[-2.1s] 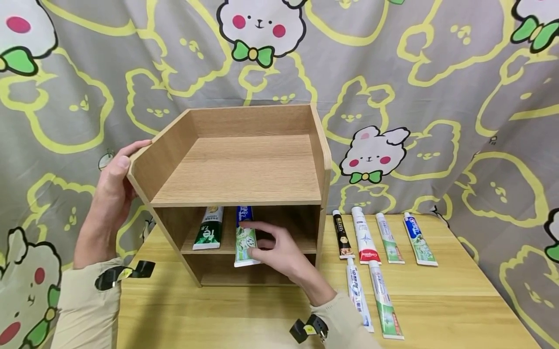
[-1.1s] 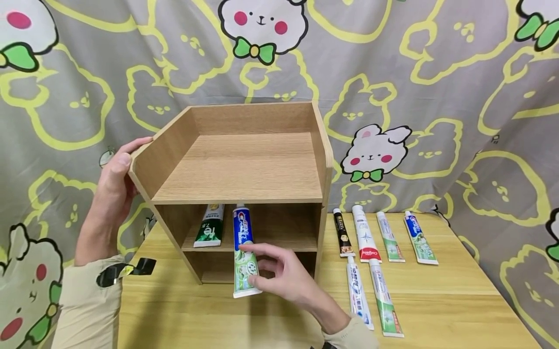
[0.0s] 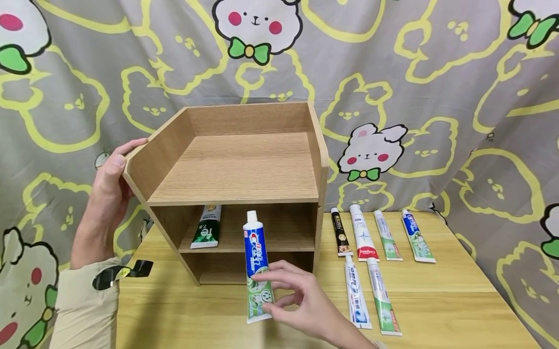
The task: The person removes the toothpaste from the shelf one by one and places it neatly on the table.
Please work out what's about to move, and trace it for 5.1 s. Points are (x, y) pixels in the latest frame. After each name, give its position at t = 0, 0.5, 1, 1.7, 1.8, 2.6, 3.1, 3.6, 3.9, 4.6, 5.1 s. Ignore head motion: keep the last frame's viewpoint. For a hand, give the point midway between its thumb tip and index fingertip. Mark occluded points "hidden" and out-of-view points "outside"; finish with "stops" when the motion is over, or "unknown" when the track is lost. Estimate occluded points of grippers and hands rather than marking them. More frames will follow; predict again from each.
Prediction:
blue and green Crest toothpaste tube: (257, 268) (275, 263) (290, 262) (309, 260) (311, 259) (344, 254) (356, 268) (368, 270) (377, 271) (395, 282) (400, 290)
right hand: (257, 296) (276, 293) (294, 291) (318, 290) (320, 289) (360, 286) (374, 288) (388, 291) (396, 293) (408, 300) (412, 304)

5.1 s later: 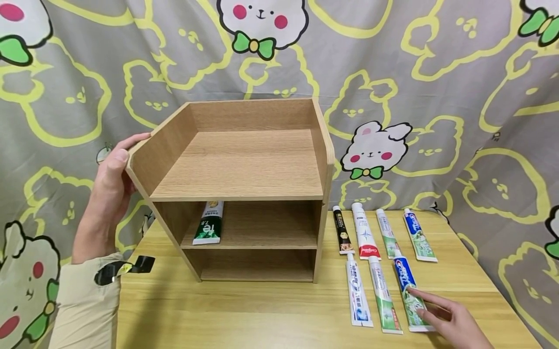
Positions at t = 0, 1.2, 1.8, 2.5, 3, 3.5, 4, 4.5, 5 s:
blue and green Crest toothpaste tube: (409, 292) (413, 297) (418, 301) stops
right hand: (414, 303) (423, 311) (428, 305) (415, 291) (388, 288) (359, 280) (335, 282) (296, 279) (263, 267)

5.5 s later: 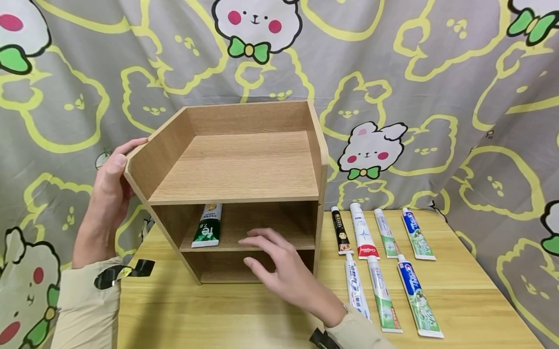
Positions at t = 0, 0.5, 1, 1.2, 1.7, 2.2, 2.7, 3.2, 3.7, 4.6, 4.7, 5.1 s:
white and dark green toothpaste tube: (208, 225) (208, 225) (208, 225) (207, 225) (203, 224) (204, 224) (208, 225) (210, 229) (210, 234) (210, 249) (209, 250) (208, 255)
right hand: (241, 253) (223, 240) (211, 228) (207, 225) (199, 218) (200, 222) (203, 223) (208, 225) (208, 237) (207, 261) (207, 264) (206, 273)

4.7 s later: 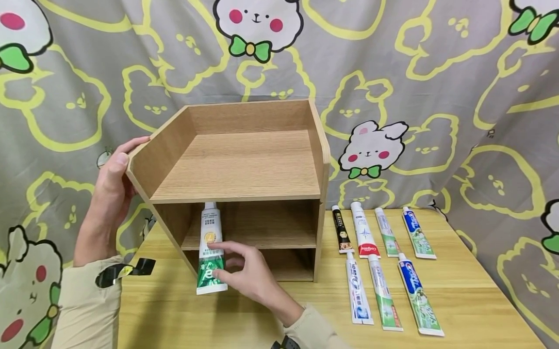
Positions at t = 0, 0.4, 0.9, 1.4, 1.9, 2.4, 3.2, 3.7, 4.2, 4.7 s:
white and dark green toothpaste tube: (211, 248) (210, 253) (213, 262) (221, 265) (230, 265) (248, 260) (278, 254) (302, 253) (323, 253) (351, 252)
right hand: (209, 262) (208, 271) (212, 282) (221, 288) (234, 290) (251, 288) (283, 283) (308, 283) (331, 283) (360, 279)

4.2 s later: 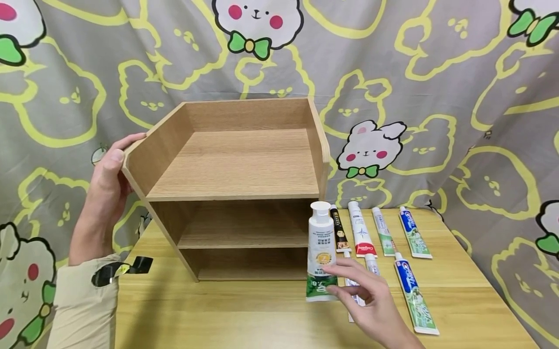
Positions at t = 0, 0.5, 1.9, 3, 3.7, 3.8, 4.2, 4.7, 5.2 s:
white and dark green toothpaste tube: (321, 252) (349, 252) (427, 263) (449, 289) (444, 298) stops
right hand: (329, 282) (358, 279) (441, 284) (459, 300) (451, 310) (452, 310) (454, 314) (455, 315) (455, 302)

